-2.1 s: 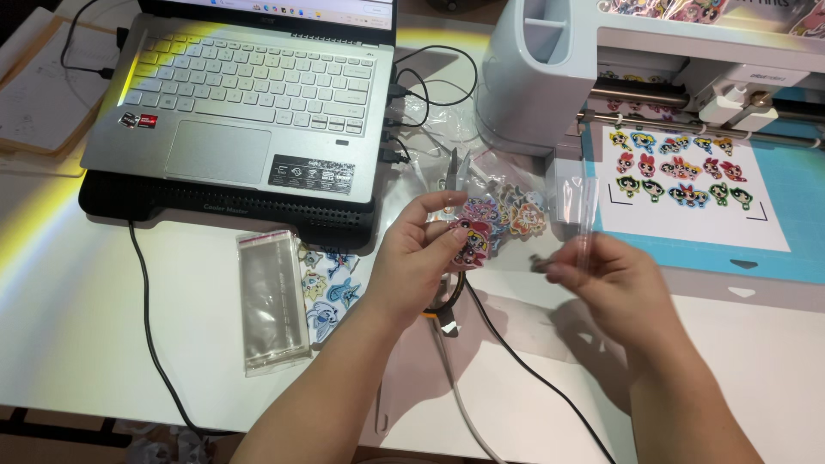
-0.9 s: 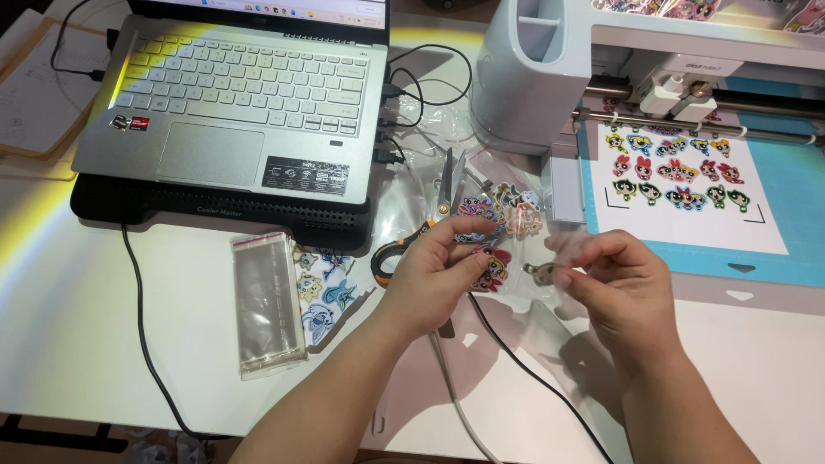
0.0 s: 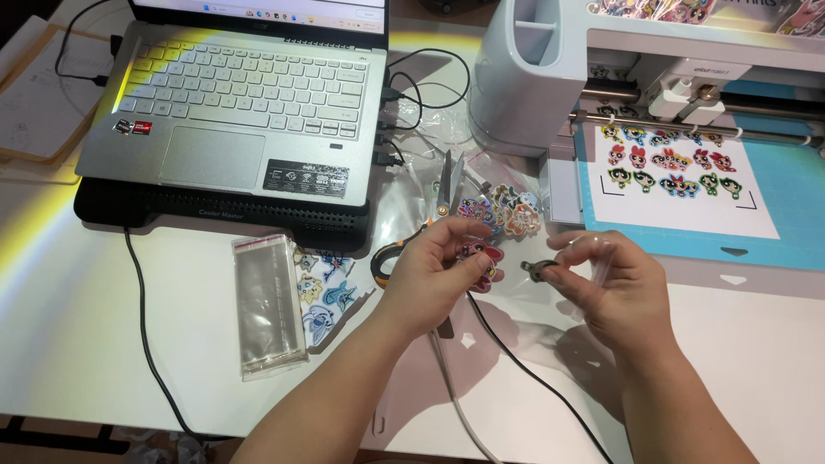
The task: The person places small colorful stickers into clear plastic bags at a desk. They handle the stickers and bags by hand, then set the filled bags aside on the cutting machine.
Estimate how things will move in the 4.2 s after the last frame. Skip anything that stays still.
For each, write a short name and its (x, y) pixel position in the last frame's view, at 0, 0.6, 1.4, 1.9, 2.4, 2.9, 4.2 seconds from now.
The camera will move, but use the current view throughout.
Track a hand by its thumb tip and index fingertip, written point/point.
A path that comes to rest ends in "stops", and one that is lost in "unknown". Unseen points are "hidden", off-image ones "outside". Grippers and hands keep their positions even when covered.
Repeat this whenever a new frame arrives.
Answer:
clear plastic bag with stickers: (534, 262) (535, 275) (548, 284) (544, 289) (556, 297) (536, 267) (545, 281)
green and black cartoon sticker: (539, 269) (525, 279) (524, 267) (528, 265) (538, 271) (526, 277) (520, 277)
left hand: (488, 259)/(491, 232) (498, 275)/(501, 242) (501, 280)/(507, 246) (510, 289)/(518, 252) (505, 285)/(514, 255) (494, 268)/(499, 240) (489, 265)/(492, 239)
right hand: (547, 273)/(571, 264) (527, 287)/(547, 217) (528, 284)/(538, 245) (529, 271)/(546, 240) (538, 272)/(552, 240) (548, 280)/(564, 217) (524, 300)/(533, 293)

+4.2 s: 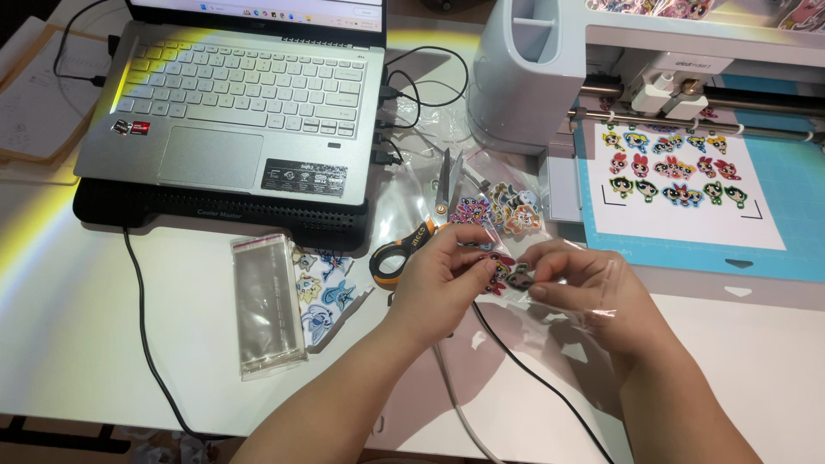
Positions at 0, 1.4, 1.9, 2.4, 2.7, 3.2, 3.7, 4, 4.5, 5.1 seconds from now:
clear plastic bag with stickers: (544, 280) (541, 288) (541, 283) (547, 296) (551, 294) (549, 292) (548, 288) (550, 295) (548, 297) (539, 285)
left hand: (488, 264)/(491, 238) (516, 292)/(516, 252) (513, 288)/(506, 245) (490, 303)/(504, 236) (497, 293)/(503, 242) (507, 289)/(505, 228) (510, 287)/(505, 226) (510, 298)/(511, 235) (497, 304)/(512, 236) (493, 276)/(495, 221)
right hand: (523, 299)/(533, 292) (537, 285)/(545, 290) (535, 284)/(534, 283) (532, 293)/(537, 291) (535, 300)/(544, 301) (529, 287)/(534, 285) (532, 277)/(535, 264) (530, 288)/(529, 284) (523, 289)/(525, 280) (526, 277)/(527, 264)

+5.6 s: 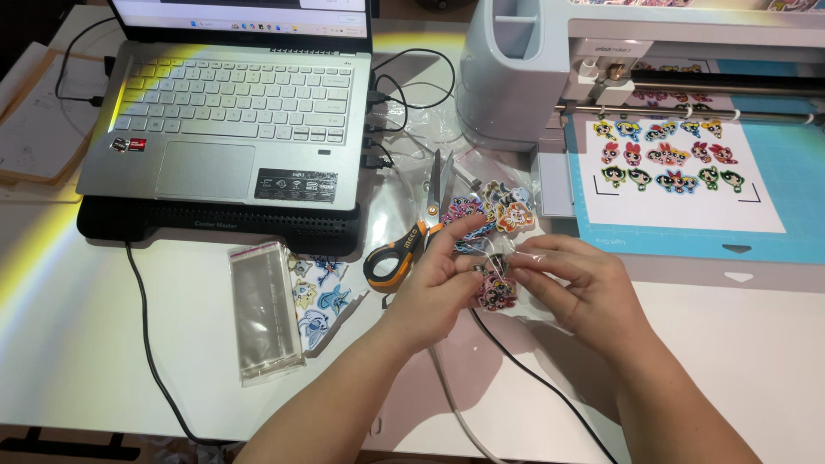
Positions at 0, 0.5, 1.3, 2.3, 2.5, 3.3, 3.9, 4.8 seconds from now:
clear plastic bag with stickers: (526, 281) (505, 258) (461, 220) (463, 214) (471, 216) (486, 225) (502, 246) (505, 241)
green and black cartoon sticker: (495, 264) (472, 245) (413, 206) (420, 209) (426, 212) (434, 219) (459, 236) (462, 235)
pink and red cartoon sticker: (464, 211) (464, 211) hidden (489, 223) (505, 226) (534, 227) (483, 247) (487, 247)
left hand: (479, 279)/(487, 219) (459, 261)/(460, 203) (408, 208)/(402, 193) (419, 218)/(421, 193) (426, 220)/(424, 195) (434, 222)/(430, 199) (460, 247)/(459, 215) (475, 262)/(461, 206)
right hand: (517, 273)/(512, 259) (530, 269)/(510, 255) (471, 217)/(478, 209) (496, 222)/(499, 219) (515, 215)/(519, 209) (556, 222)/(566, 198) (491, 246)/(507, 232) (507, 232)/(522, 219)

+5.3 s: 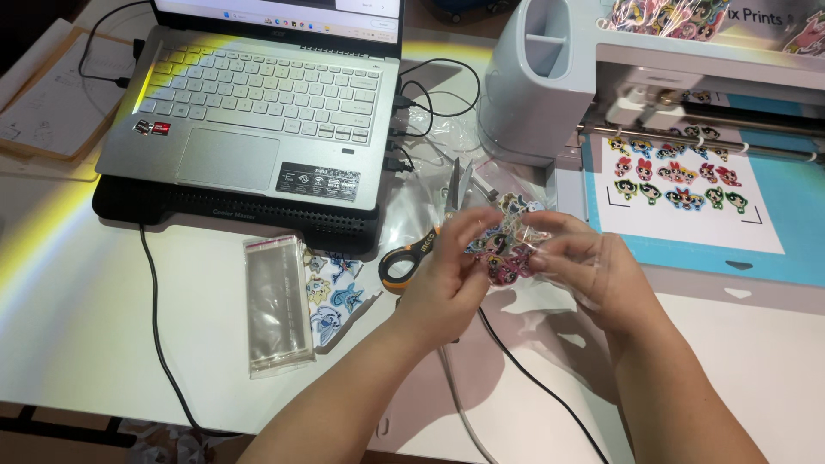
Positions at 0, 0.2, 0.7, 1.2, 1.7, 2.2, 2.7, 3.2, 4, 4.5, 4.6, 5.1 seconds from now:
pink and red cartoon sticker: (512, 262) (515, 259) (518, 257) (522, 260) (529, 250) (534, 262) (517, 262) (504, 257) (531, 238) (519, 241) (517, 239) (504, 237)
left hand: (481, 268)/(478, 204) (498, 269)/(508, 226) (512, 285)/(501, 213) (500, 270)/(500, 212) (510, 281)/(503, 214) (494, 266)/(500, 221) (520, 285)/(522, 233) (510, 276)/(512, 223) (492, 265)/(500, 205) (483, 256)/(483, 202) (487, 259)/(487, 203) (497, 261)/(491, 205)
right hand: (524, 268)/(525, 267) (526, 265)/(527, 271) (532, 259)/(532, 266) (530, 265)/(531, 270) (540, 249)/(538, 254) (540, 255)/(542, 262) (522, 259)/(528, 265) (514, 275)/(513, 274) (545, 245)/(552, 247) (535, 255)/(540, 254) (528, 261)/(533, 259) (525, 258)/(533, 246)

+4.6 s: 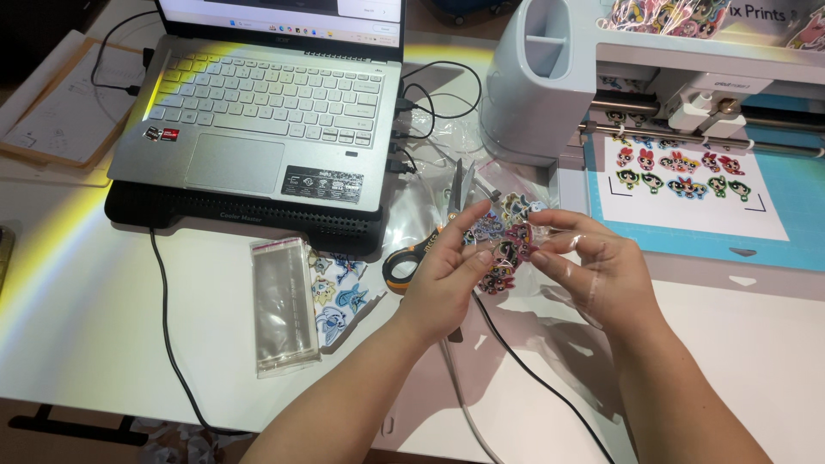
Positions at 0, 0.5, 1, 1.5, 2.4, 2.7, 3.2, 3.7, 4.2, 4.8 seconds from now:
clear plastic bag with stickers: (531, 258) (528, 260) (525, 261) (512, 258) (450, 208) (451, 206) (450, 207) (452, 206) (459, 210) (468, 217)
green and black cartoon sticker: (505, 251) (504, 251) (498, 251) (485, 242) (412, 197) (414, 199) (416, 200) (414, 199) (423, 204) (436, 208)
pink and red cartoon sticker: (518, 238) (505, 236) (489, 234) (479, 228) (397, 190) (397, 188) (399, 187) (400, 187) (407, 195) (420, 198)
blue cartoon sticker: hidden hidden hidden hidden (482, 244) (477, 246) (478, 245) (517, 225) (502, 297) (512, 301)
left hand: (488, 258)/(488, 203) (498, 260)/(492, 204) (502, 257)/(494, 199) (489, 253)/(482, 195) (413, 204)/(405, 179) (415, 204)/(408, 181) (418, 205)/(409, 181) (417, 205)/(408, 182) (422, 207)/(417, 186) (434, 217)/(433, 186)
right hand: (530, 260)/(535, 258) (527, 257)/(534, 245) (536, 259)/(525, 241) (534, 268)/(508, 241) (486, 227)/(492, 220) (492, 221)/(484, 226) (483, 242)/(478, 232) (526, 233)/(524, 230) (505, 311)/(498, 288) (488, 246)/(499, 223)

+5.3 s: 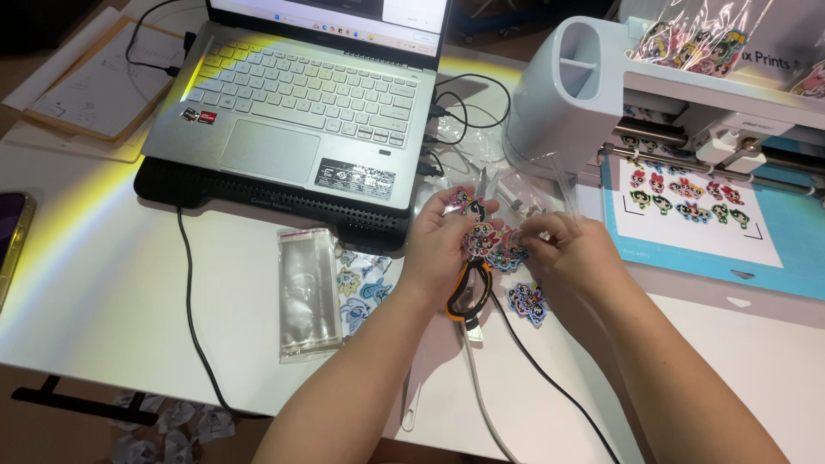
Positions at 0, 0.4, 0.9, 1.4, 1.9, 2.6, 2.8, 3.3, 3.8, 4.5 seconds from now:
clear plastic bag with stickers: (507, 220) (513, 222) (539, 234) (571, 274) (570, 270) (575, 272) (575, 275) (570, 275) stops
green and black cartoon sticker: (474, 210) (485, 216) (501, 232) (536, 266) (536, 263) (538, 266) stops
pink and red cartoon sticker: (460, 198) (474, 203) (492, 222) (525, 251) (528, 249) (531, 249) (534, 251) stops
yellow-haired cartoon sticker: (518, 241) (535, 232) (588, 254) (564, 267) (572, 263) (578, 259) (577, 260) (562, 260) stops
left hand: (475, 218)/(474, 190) (483, 232)/(488, 195) (504, 247)/(508, 212) (534, 271)/(545, 240) (525, 261)/(537, 246) (529, 262)/(537, 248) (530, 264)/(537, 247) (527, 269)/(540, 249) (528, 264)/(541, 251) (528, 261)/(548, 254)
right hand: (526, 242)/(523, 229) (544, 248)/(539, 231) (602, 260)/(604, 257) (571, 276)/(576, 270) (574, 278)/(577, 280) (583, 278)/(586, 275) (582, 278)/(591, 277) (564, 278)/(569, 268) (571, 267)/(576, 263) (568, 277)/(573, 272)

